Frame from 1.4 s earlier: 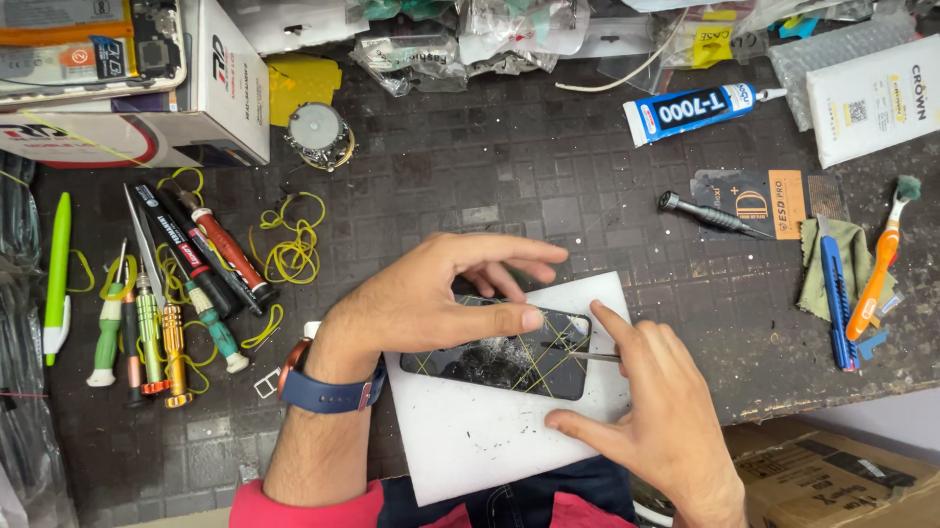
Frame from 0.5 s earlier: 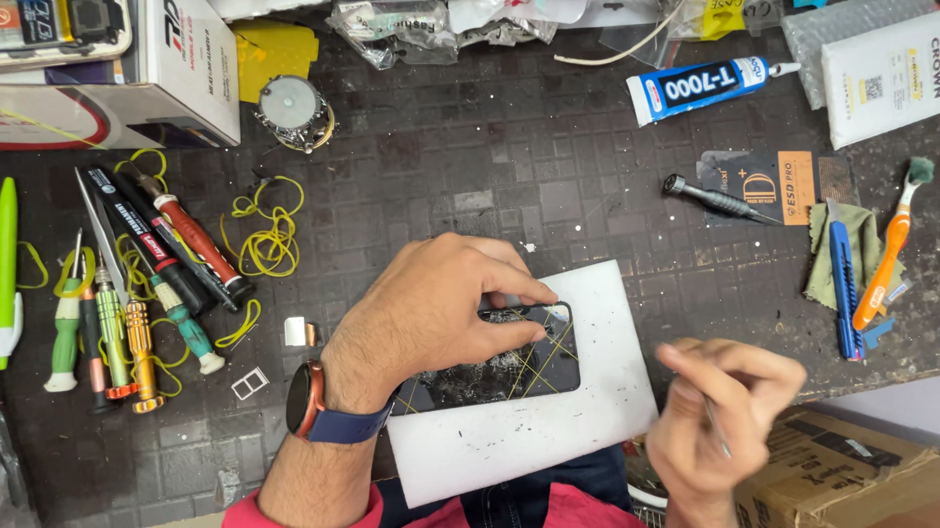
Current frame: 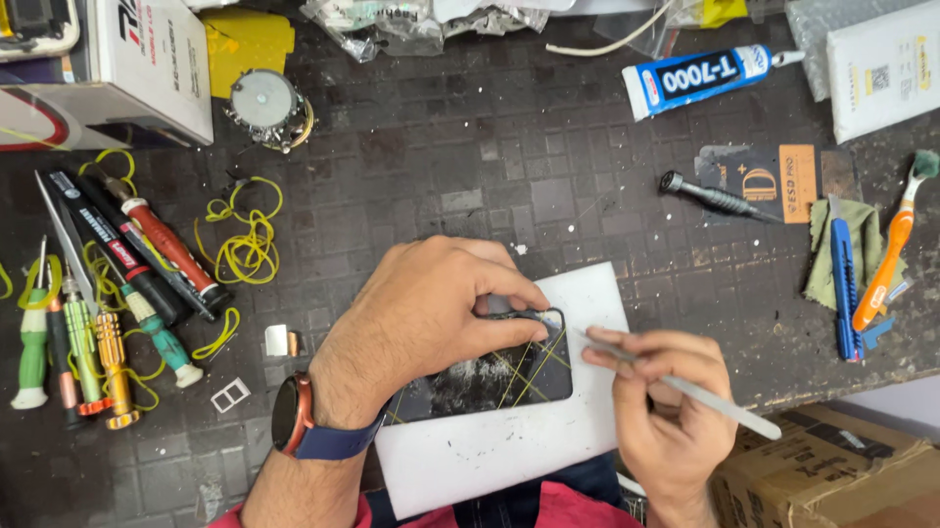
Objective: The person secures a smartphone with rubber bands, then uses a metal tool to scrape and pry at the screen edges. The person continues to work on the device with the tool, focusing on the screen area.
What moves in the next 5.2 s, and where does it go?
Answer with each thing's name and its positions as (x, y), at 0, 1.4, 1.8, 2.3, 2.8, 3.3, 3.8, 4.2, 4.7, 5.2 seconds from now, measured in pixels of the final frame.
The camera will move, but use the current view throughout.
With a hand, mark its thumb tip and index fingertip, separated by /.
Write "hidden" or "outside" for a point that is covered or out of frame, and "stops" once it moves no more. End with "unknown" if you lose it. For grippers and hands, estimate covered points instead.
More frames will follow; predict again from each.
long silver metal tweezers: (681, 386) (678, 391) (677, 394) (679, 394) (679, 395) (679, 396) (679, 393) (677, 338) (683, 361) (642, 277)
right hand: (629, 359)/(645, 357) (613, 361)/(640, 352) (611, 365)/(640, 356) (611, 365)/(641, 356) (611, 367)/(639, 359) (609, 368)/(637, 358) (613, 366)/(642, 354) (625, 345)/(636, 326) (619, 351)/(645, 334) (606, 316)/(607, 291)

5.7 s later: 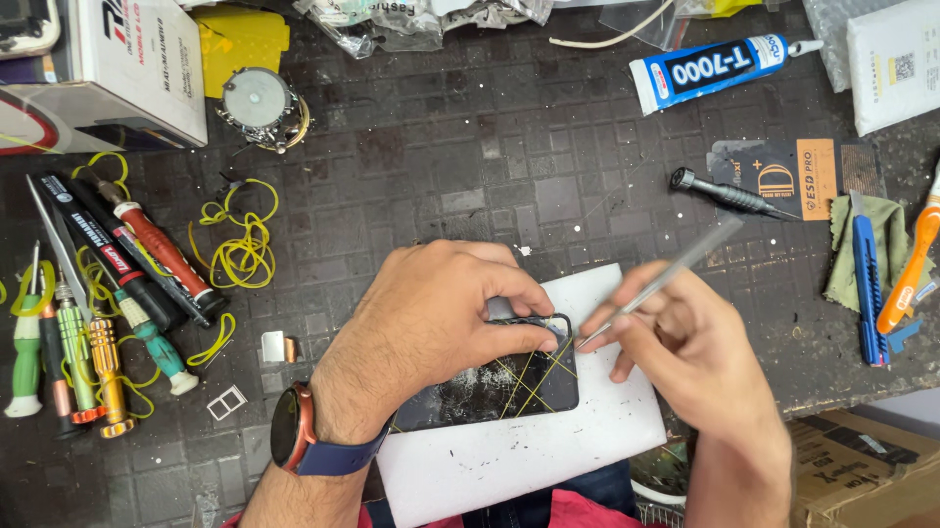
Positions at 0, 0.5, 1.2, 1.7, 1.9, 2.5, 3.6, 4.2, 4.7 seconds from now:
long silver metal tweezers: (658, 283) (699, 401) (698, 413) (697, 408) (698, 412) stops
left hand: (550, 350)/(542, 319) (556, 375)/(533, 315) stops
right hand: (621, 321)/(619, 296) (623, 385)/(651, 369) (619, 390)/(646, 378) stops

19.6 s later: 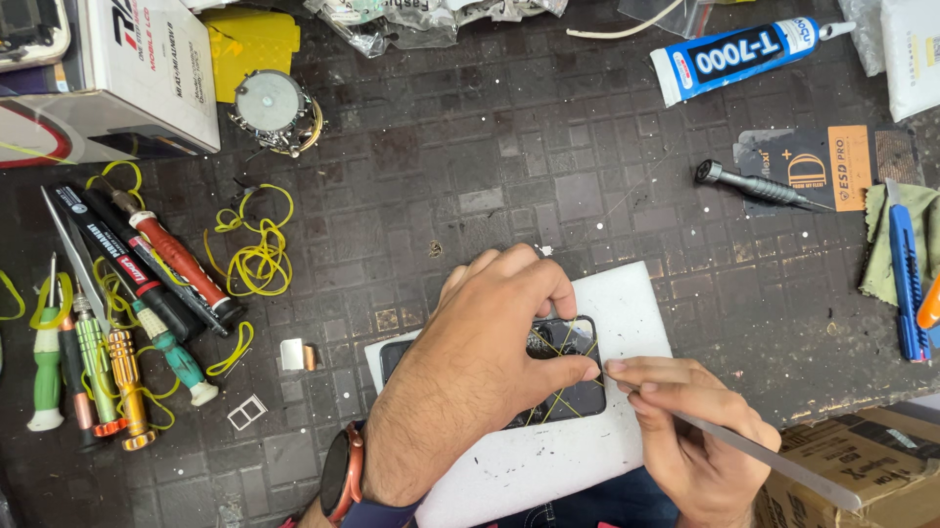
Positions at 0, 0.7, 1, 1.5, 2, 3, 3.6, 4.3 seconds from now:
left hand: (592, 380)/(561, 320) (590, 379)/(561, 321) (589, 379)/(561, 322) (590, 377)/(561, 320) (589, 379)/(559, 322) (586, 371)/(561, 321) (580, 359)/(559, 323) (580, 363)/(558, 325)

